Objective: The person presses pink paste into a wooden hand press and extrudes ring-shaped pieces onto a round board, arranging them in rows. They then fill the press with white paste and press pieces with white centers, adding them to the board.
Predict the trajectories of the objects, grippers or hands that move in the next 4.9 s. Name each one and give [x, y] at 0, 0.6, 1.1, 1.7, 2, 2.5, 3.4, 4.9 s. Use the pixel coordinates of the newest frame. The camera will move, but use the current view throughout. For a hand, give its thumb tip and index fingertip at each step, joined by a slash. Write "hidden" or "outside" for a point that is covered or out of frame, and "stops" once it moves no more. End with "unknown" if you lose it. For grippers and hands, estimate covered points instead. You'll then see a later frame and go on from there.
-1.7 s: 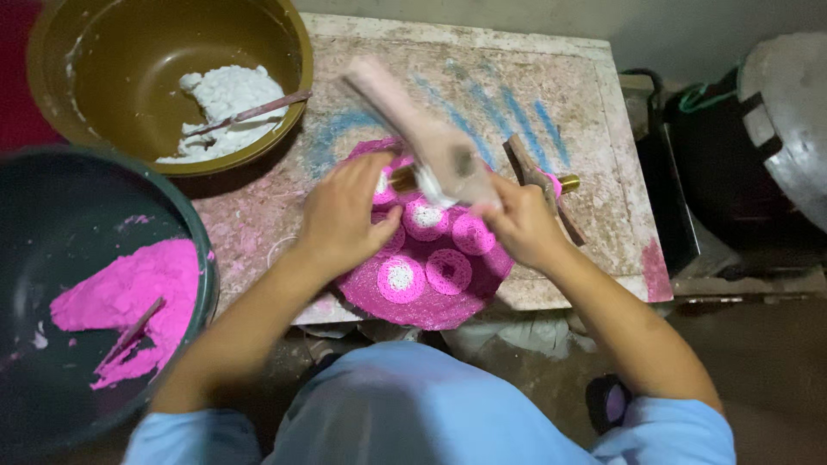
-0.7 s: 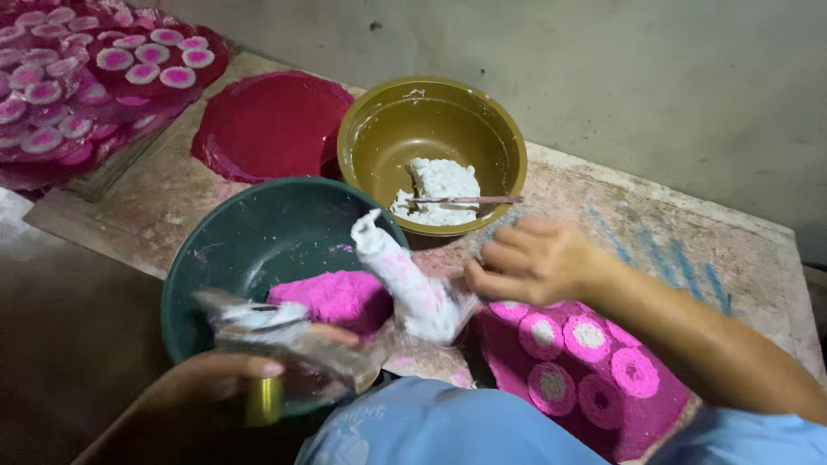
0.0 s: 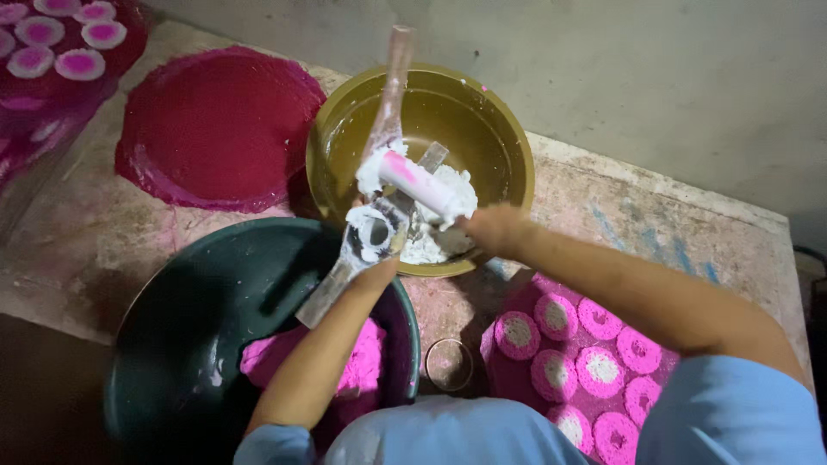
wooden hand press with brass barrel and white paste: [375, 222] [366, 215] [401, 210] [389, 182] [411, 202] [403, 186] [368, 170] [427, 212]
wooden spatula with white paste: [446, 226] [430, 269] [482, 205] [457, 181] [441, 203] [434, 192] [412, 154] [445, 244]
left hand: [399, 219]/[392, 201] [393, 210]/[379, 192] [410, 214]/[405, 173] [401, 195]/[396, 167] [414, 221]/[418, 192] [414, 205]/[421, 169] [389, 168]/[381, 137] [410, 261]/[428, 255]
right hand: [479, 244]/[471, 232] [452, 285]/[434, 270] [509, 207]/[502, 197] [525, 194]/[510, 176] [463, 216]/[433, 200] [461, 196]/[458, 191] [461, 204]/[455, 173] [528, 189]/[522, 125]

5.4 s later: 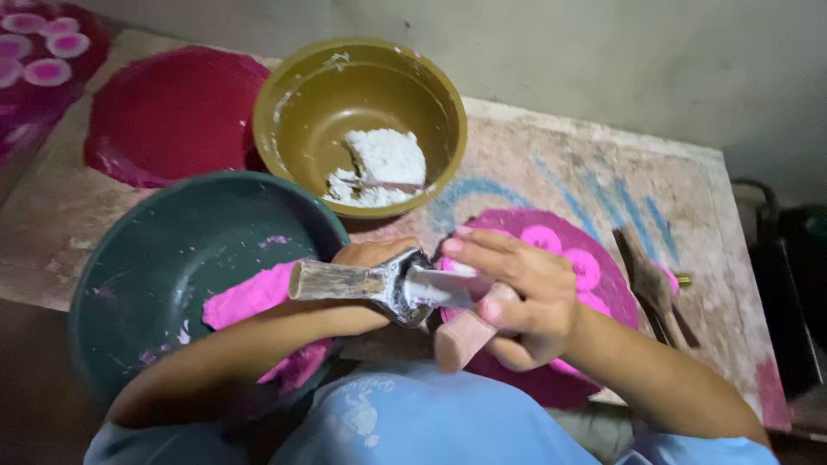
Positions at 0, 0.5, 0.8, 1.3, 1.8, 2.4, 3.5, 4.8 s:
wooden hand press with brass barrel and white paste: [420, 287] [525, 317] [608, 318] [634, 328] [551, 336] [524, 307] [580, 339] [643, 285]
pink mesh mat with pink and white rounds: [556, 291] [556, 291] [556, 291] [500, 309] [528, 304] stops
left hand: [424, 297]/[415, 273] [484, 343]/[495, 298] [464, 325]/[425, 280] [440, 263]/[449, 242] [468, 260]/[496, 239] [422, 238]/[445, 240] [495, 245]/[521, 256] [572, 197]/[584, 210]
right hand: [484, 307]/[487, 286] [629, 396]/[559, 288] [644, 413]/[593, 362] [683, 400]/[616, 354] [608, 348]/[569, 368] [558, 323]/[564, 362] [617, 364]/[600, 385] [683, 308]/[665, 337]

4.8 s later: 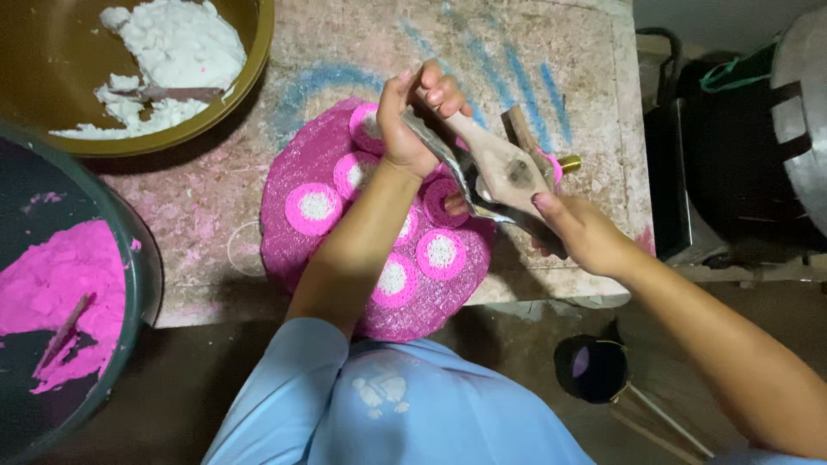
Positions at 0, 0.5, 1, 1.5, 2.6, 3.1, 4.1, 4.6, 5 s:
wooden hand press with brass barrel and white paste: [504, 174] [487, 171] [539, 149] [494, 141] [504, 136] [504, 136] [504, 136] [495, 137] [521, 116]
pink mesh mat with pink and white rounds: [379, 220] [379, 220] [379, 220] [381, 214] [382, 205] [526, 78] [569, 67] [566, 57] [566, 57]
plain round pink mesh mat: hidden hidden hidden hidden [397, 198] [397, 198] [397, 198] [359, 181] [375, 175]
left hand: [406, 69]/[424, 87] [393, 67]/[415, 89] [266, 186]/[264, 159] [280, 249]/[257, 224] [281, 197]/[282, 162] [472, 24]/outside [318, 72]/[298, 31] [288, 256]/[252, 243] [315, 233]/[298, 224]
right hand: [544, 195]/[533, 225] [516, 189]/[518, 219] [540, 188]/[524, 191] [488, 168]/[522, 156] [468, 162]/[463, 150] [650, 45]/[650, 28] [603, 122]/[615, 97] [477, 195]/[515, 132] [517, 169]/[544, 128]

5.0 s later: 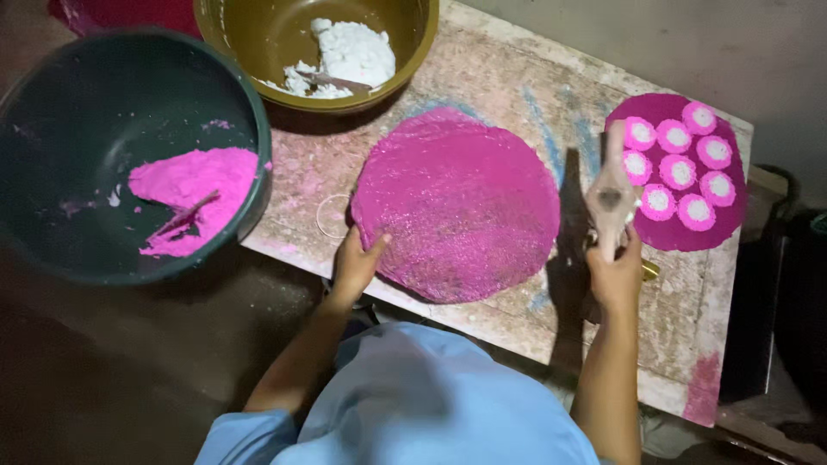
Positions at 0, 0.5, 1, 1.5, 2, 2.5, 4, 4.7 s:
wooden hand press with brass barrel and white paste: [610, 200] [633, 241] [656, 270] [656, 288] [652, 245] [589, 211] [416, 196] [452, 203]
plain round pink mesh mat: [455, 207] [444, 208] [435, 127] [444, 188] [437, 190] stops
thin plastic ring mold: [337, 217] [337, 217] [337, 217] [337, 217] [337, 217] [312, 215] [398, 231] [398, 231]
left hand: [385, 236]/[374, 224] [363, 177]/[351, 161] [415, 83]/[440, 76] [438, 268]/[461, 268] [357, 225]/[359, 213] [315, 245]/[315, 239] [336, 135]/[355, 157] [356, 154]/[400, 153]
right hand: [590, 251]/[631, 223] [591, 291]/[637, 273] [605, 313]/[656, 298] [605, 328]/[651, 316] [602, 297]/[617, 285] [556, 297]/[557, 227] [442, 213]/[474, 235] [486, 217]/[496, 236]

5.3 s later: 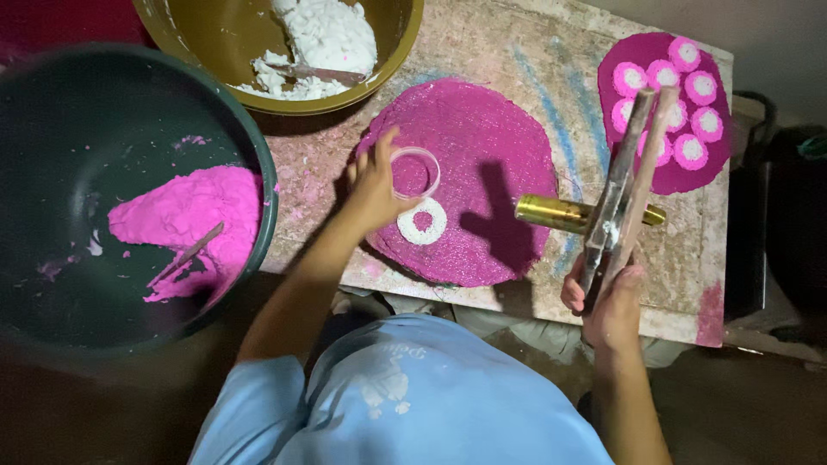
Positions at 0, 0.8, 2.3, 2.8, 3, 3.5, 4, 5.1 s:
wooden hand press with brass barrel and white paste: [614, 220] [354, 364] [188, 26] [185, 38] [176, 26] outside outside outside
wooden spatula with white paste: [320, 74] [320, 74] [322, 56] outside outside outside outside outside
thin plastic ring mold: [413, 173] [404, 147] stops
left hand: [423, 204]/[392, 125] [333, 366]/[341, 336] [214, 55]/[229, 57] [206, 74]/[220, 70] [205, 62]/[220, 62] outside/[244, 4] [251, 21]/outside [233, 14]/outside
right hand: [644, 271]/[578, 269] [410, 374]/[416, 334] [364, 79]/[374, 75] outside outside [322, 34]/outside outside outside

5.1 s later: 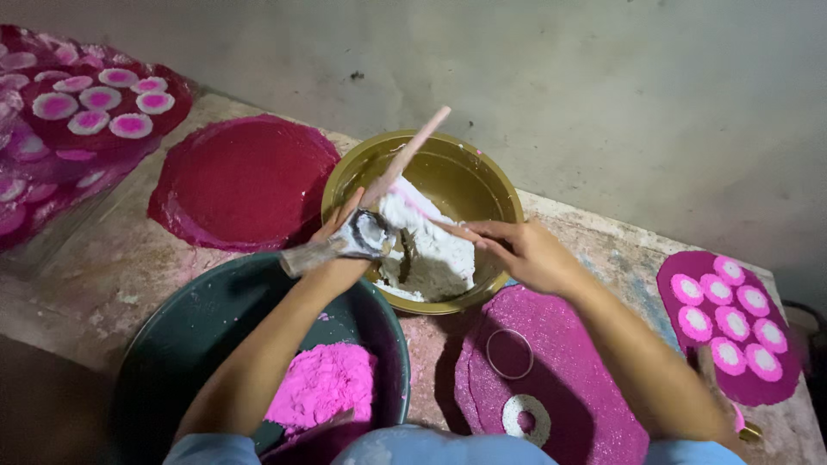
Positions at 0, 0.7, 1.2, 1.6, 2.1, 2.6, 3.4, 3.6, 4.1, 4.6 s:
wooden hand press with brass barrel and white paste: [368, 229] [381, 222] [377, 213] [383, 215] [334, 208] [337, 212] [395, 250] [401, 259] [378, 251] [381, 249]
wooden spatula with white paste: [446, 227] [392, 208] [420, 261] [418, 259] [426, 273] [429, 289] [463, 251] [424, 266] [425, 244] [419, 257]
left hand: [390, 246]/[378, 195] [396, 232]/[382, 201] [380, 223]/[369, 184] [390, 232]/[370, 169] [355, 204]/[322, 180] [358, 211]/[324, 183] [407, 267]/[405, 219] [417, 265]/[415, 231] [391, 254]/[385, 212] [388, 254]/[387, 223]
right hand: [474, 243]/[459, 222] [441, 264]/[428, 226] [442, 296]/[433, 261] [434, 281]/[425, 245] [462, 277]/[439, 260] [441, 305]/[418, 290] [494, 258]/[476, 247] [460, 275]/[435, 263] [480, 255]/[461, 237] [447, 270]/[433, 257]

